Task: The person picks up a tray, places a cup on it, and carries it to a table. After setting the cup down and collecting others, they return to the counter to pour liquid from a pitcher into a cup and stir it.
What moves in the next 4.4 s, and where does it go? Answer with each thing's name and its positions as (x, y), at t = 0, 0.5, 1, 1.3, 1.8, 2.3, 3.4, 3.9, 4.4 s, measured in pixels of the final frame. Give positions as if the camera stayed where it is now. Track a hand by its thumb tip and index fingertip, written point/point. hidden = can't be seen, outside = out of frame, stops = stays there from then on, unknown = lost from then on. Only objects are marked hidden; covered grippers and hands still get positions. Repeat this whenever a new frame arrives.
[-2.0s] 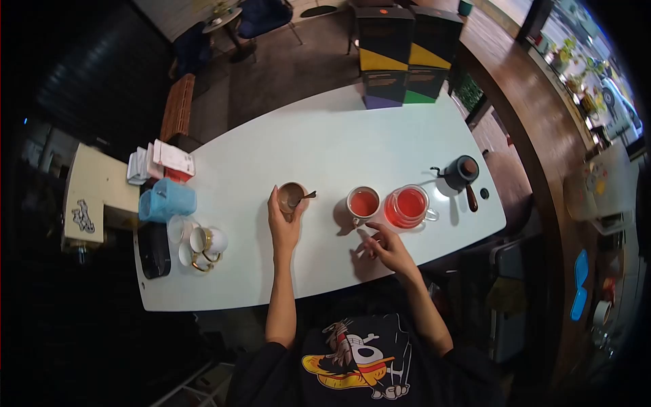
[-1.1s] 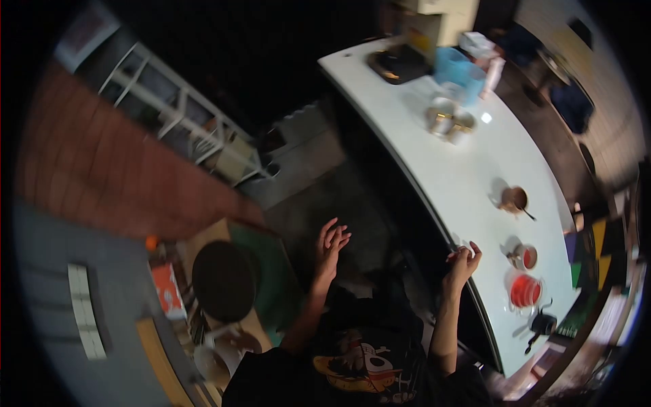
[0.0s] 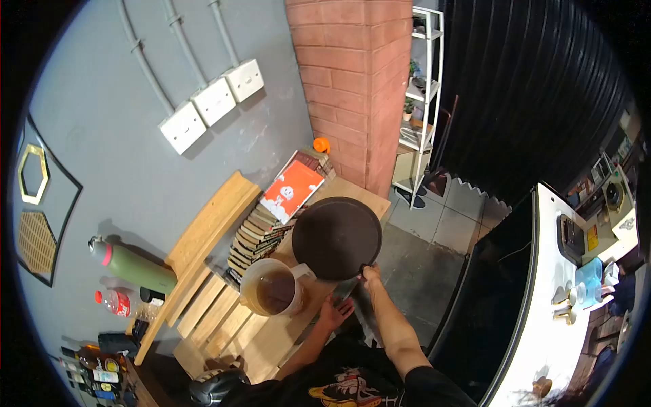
round dark serving tray: (337, 238) (420, 279) (486, 360) (503, 372) (508, 364) (509, 362) (503, 361) (501, 368) (492, 366)
white teacup of red tea: outside outside outside outside outside outside outside outside (507, 370)
left hand: (332, 289)/(339, 291) (372, 281)/(385, 281) (465, 319)/(472, 328) (490, 329)/(494, 338) (496, 325)/(500, 333) (499, 325)/(503, 333) (499, 324)/(502, 334) (495, 331)/(498, 339) (474, 328)/(480, 336)
right hand: (361, 262)/(369, 257) (442, 316)/(443, 307) outside/(397, 406) outside/(347, 406) outside outside outside outside (495, 377)/(521, 362)

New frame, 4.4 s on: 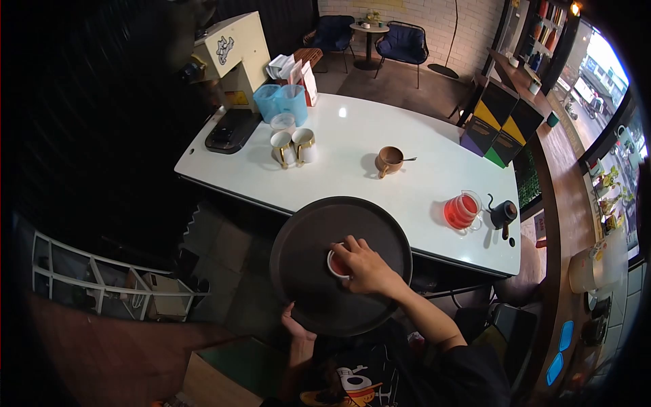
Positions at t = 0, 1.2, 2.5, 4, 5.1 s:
round dark serving tray: (341, 266) (287, 229) (168, 188) (167, 121) (231, 73)
white teacup of red tea: (341, 263) (285, 233) (170, 190) (167, 123) (229, 75)
left hand: (291, 301)/(302, 288) (238, 265)/(249, 253) (142, 201)/(149, 198) (157, 116)/(164, 118) (226, 64)/(232, 67)
right hand: (348, 278)/(333, 242) (328, 191)/(327, 187) (199, 170)/(203, 168) (180, 121)/(181, 122) (239, 79)/(238, 82)

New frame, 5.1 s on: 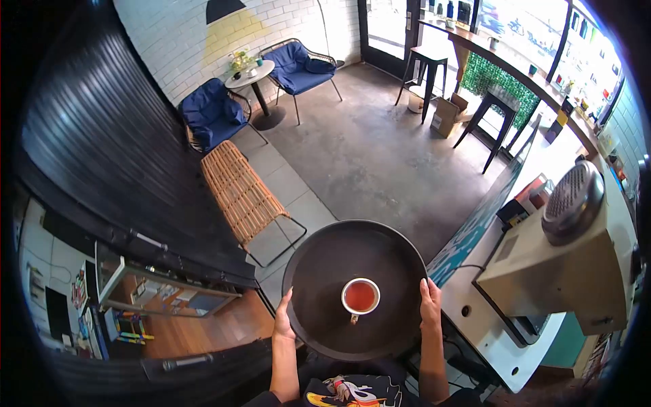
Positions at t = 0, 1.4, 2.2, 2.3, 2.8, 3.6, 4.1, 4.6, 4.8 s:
round dark serving tray: (355, 290) (333, 95) (289, 73) (286, 73) (273, 59) (236, 70) (228, 72) (233, 77) (233, 78)
white teacup of red tea: (360, 297) (337, 96) (292, 73) (289, 73) (276, 59) (238, 70) (228, 73) (233, 77) (234, 78)
left hand: (287, 289)/(303, 281) (296, 98)/(303, 102) (260, 80)/(264, 84) (258, 79)/(262, 83) (252, 67)/(256, 69) (219, 79)/(224, 84) (213, 81)/(218, 84) (218, 80)/(223, 84) (219, 80)/(224, 84)
right hand: (422, 277)/(415, 282) (373, 86)/(369, 89) (315, 61)/(319, 66) (313, 61)/(316, 65) (294, 48)/(294, 52) (253, 57)/(252, 60) (245, 60)/(244, 65) (248, 57)/(247, 63) (258, 65)/(260, 67)

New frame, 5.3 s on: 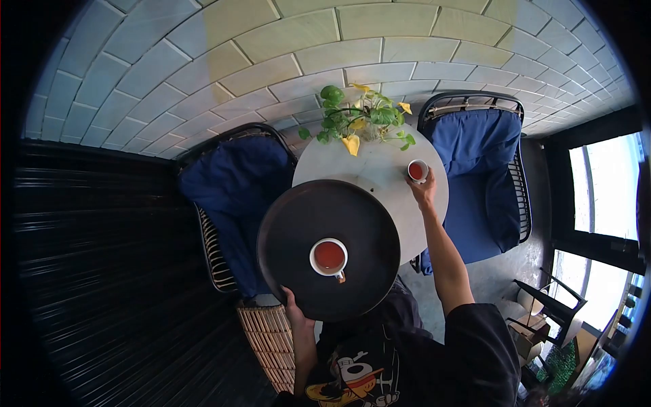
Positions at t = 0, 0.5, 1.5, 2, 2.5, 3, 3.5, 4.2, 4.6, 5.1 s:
round dark serving tray: (329, 250) (322, 252) (310, 260) (310, 260) (312, 258) (317, 259) (320, 261) (317, 262) (311, 265) (306, 273)
white teacup of red tea: (329, 257) (323, 259) (311, 266) (311, 266) (312, 264) (317, 264) (322, 264) (319, 267) (313, 270) (310, 277)
small teal cup: (417, 171) (416, 171) (416, 171) (416, 171) (416, 171) (418, 172) (402, 176) (405, 173) stops
left hand: (283, 285)/(296, 276) (278, 288)/(291, 278) (271, 301)/(282, 287) (271, 301)/(282, 288) (272, 299)/(284, 287) (278, 300)/(290, 289) (283, 301)/(294, 290) (281, 304)/(292, 294) (277, 308)/(289, 297) (280, 319)/(289, 307)
right hand: (405, 174)/(421, 161) (406, 174)/(420, 163) (371, 238)/(370, 224) (377, 235)/(379, 225) (383, 240)/(392, 212) (406, 176)/(424, 159) (392, 179)/(403, 166) (394, 178)/(404, 165) (389, 197)/(401, 189) (334, 208)/(324, 176)

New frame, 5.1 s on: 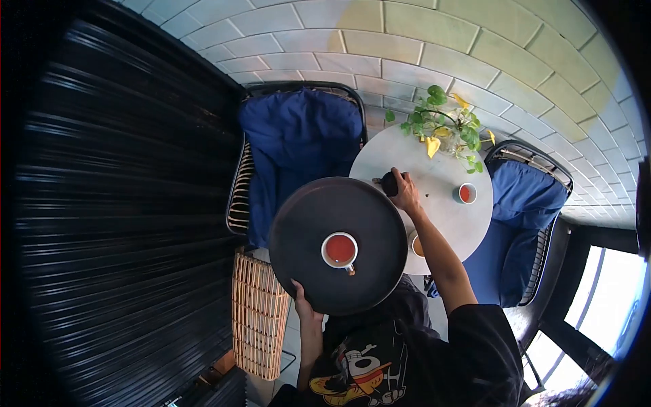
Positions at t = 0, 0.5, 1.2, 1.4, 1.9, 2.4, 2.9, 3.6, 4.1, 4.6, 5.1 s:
round dark serving tray: (338, 245) (338, 244) (353, 239) (353, 239) (327, 252) (324, 251) (339, 244) (344, 248) (392, 308) (432, 383) outside
white teacup of red tea: (340, 250) (341, 248) (354, 241) (355, 240) (398, 182) (393, 186) stops
black cup with gold handle: (391, 184) (424, 173) (425, 172) (425, 172) (425, 172) (425, 172) (425, 172) (433, 211) (393, 342) outside outside
left hand: (293, 279)/(304, 272) (295, 276)/(307, 269) (308, 262)/(321, 258) (309, 263)/(321, 258) (291, 281)/(303, 278) (288, 281)/(300, 278) (297, 270)/(308, 267) (293, 259)/(307, 256) (346, 288)/(353, 283) (424, 365)/(425, 362) (465, 404)/(461, 404)
right hand: (387, 196)/(392, 163) (414, 183)/(433, 155) (367, 253)/(338, 233) (367, 251)/(341, 226) (398, 192)/(396, 161) (391, 197)/(393, 167) (421, 187)/(439, 159) (430, 225)/(439, 191) (389, 355)/(399, 330) outside outside

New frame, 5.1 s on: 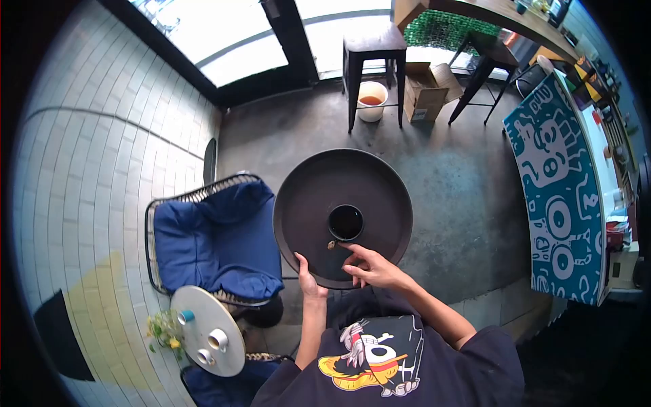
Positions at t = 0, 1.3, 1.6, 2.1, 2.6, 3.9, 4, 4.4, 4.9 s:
round dark serving tray: (343, 219) (356, 117) (371, 128) (395, 155) (396, 140) (409, 122) (425, 122) (491, 158) (540, 221)
black cup with gold handle: (345, 223) (394, 73) (388, 82) (381, 94) (382, 84) (425, 98) (436, 108) (495, 150) (535, 216)
left hand: (297, 251)/(314, 241) (332, 132)/(338, 138) (354, 145)/(360, 151) (379, 175)/(381, 180) (383, 161)/(384, 166) (372, 117)/(377, 124) (388, 110)/(392, 119) (462, 129)/(461, 139) (528, 185)/(518, 193)
right hand: (348, 265)/(342, 243) (402, 77)/(403, 83) (393, 84)/(394, 90) (383, 94)/(385, 98) (384, 87)/(386, 86) (436, 105)/(437, 113) (448, 115)/(447, 122) (502, 164)/(499, 171) (575, 266)/(577, 266)

